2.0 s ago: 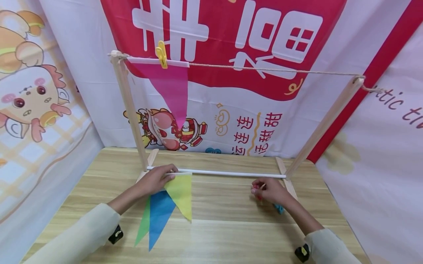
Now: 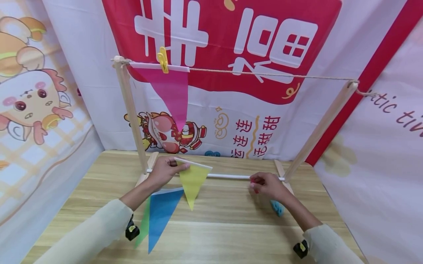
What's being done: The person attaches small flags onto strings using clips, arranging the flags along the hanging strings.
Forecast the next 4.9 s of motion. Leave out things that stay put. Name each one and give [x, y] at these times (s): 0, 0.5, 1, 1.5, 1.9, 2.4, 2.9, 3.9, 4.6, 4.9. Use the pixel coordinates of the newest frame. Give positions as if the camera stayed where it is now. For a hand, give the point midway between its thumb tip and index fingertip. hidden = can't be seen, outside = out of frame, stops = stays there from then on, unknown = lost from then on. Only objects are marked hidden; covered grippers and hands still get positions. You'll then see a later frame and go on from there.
yellow triangular flag: [193, 180] [197, 172] [199, 161] [202, 157] [198, 149] [198, 140] [199, 135] [199, 121] [203, 111] [204, 110]
red clothespin: [254, 186] [256, 183] [256, 178] [254, 176] [254, 175] [253, 168] [251, 161] [248, 139] [244, 118] [243, 113]
left hand: [185, 164] [188, 156] [189, 145] [187, 141] [183, 130] [183, 122] [184, 114] [184, 100] [186, 89] [186, 87]
right hand: [247, 182] [248, 177] [246, 172] [246, 171] [245, 170] [244, 164] [242, 157] [239, 135] [236, 113] [234, 108]

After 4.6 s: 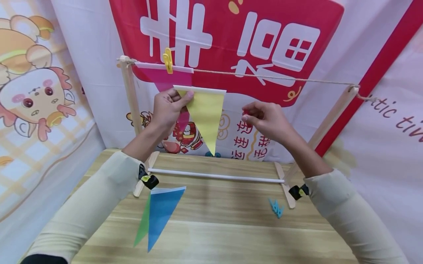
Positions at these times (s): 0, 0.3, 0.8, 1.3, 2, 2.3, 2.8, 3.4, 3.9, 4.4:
yellow triangular flag: [206, 111] [207, 110] [211, 106] [215, 103] [222, 99] stops
red clothespin: [247, 120] [246, 115] [243, 104] [242, 93] [237, 77] [235, 70] [223, 58] [221, 65] [221, 70] [221, 71]
left hand: [189, 90] [190, 88] [195, 84] [198, 81] [205, 78] stops
right hand: [238, 114] [236, 109] [234, 97] [233, 86] [231, 66] [229, 57] [220, 45] [216, 51] [215, 57] [213, 59]

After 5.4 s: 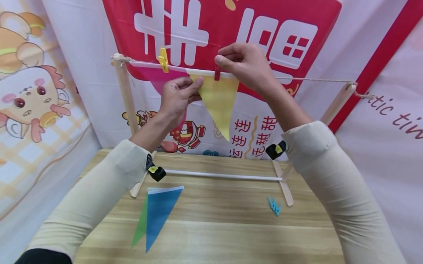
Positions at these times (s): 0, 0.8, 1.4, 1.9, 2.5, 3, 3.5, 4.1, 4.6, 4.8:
left hand: [199, 78] [196, 86] [194, 93] [195, 99] [194, 108] [191, 114] [190, 118] [187, 124] [185, 132] [183, 134]
right hand: [213, 57] [229, 56] [232, 69] [234, 86] [235, 98] [236, 108] [238, 115] [240, 124] [240, 135] [241, 138]

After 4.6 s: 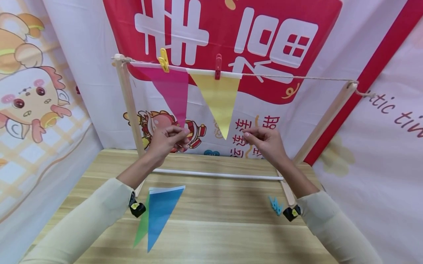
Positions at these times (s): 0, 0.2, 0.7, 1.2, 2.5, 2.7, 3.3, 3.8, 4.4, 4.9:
left hand: [185, 132] [184, 134] [180, 139] [179, 146] [175, 161] [175, 164] [173, 169] [171, 172] [170, 178] [168, 185]
right hand: [241, 134] [241, 138] [244, 146] [248, 154] [257, 174] [259, 178] [268, 190] [275, 198] [277, 202] [272, 202]

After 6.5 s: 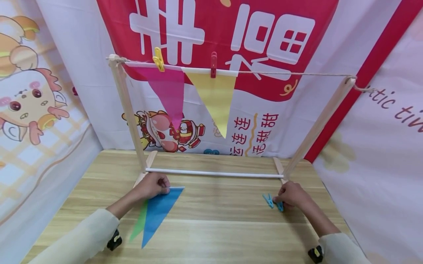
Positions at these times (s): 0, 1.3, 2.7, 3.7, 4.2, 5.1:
blue triangular flag: [157, 208] [172, 203] [192, 182] [208, 159] [212, 151] [221, 136]
blue clothespin: [280, 205] [281, 199] [275, 181] [267, 166] [266, 153] [264, 138]
left hand: [167, 189] [178, 183] [194, 171] [207, 152] [213, 142] [217, 123]
right hand: [273, 199] [272, 193] [265, 173] [257, 159] [256, 147] [255, 132]

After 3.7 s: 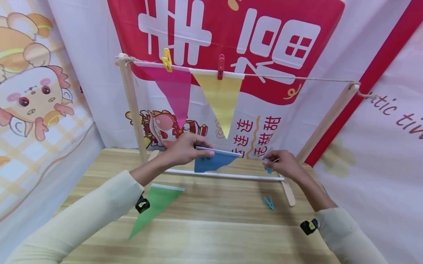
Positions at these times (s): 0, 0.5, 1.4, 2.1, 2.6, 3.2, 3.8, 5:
blue triangular flag: [213, 160] [217, 152] [227, 137] [236, 120] [237, 112] [234, 111] [239, 107] [256, 102]
blue clothespin: [269, 168] [269, 155] [268, 140] [267, 124] [270, 115] [274, 103] [284, 91] [273, 65]
left hand: [211, 153] [218, 143] [222, 125] [227, 108] [229, 100] [230, 94] [235, 90] [248, 85]
right hand: [259, 161] [259, 149] [258, 134] [255, 117] [258, 106] [262, 95] [273, 82] [267, 53]

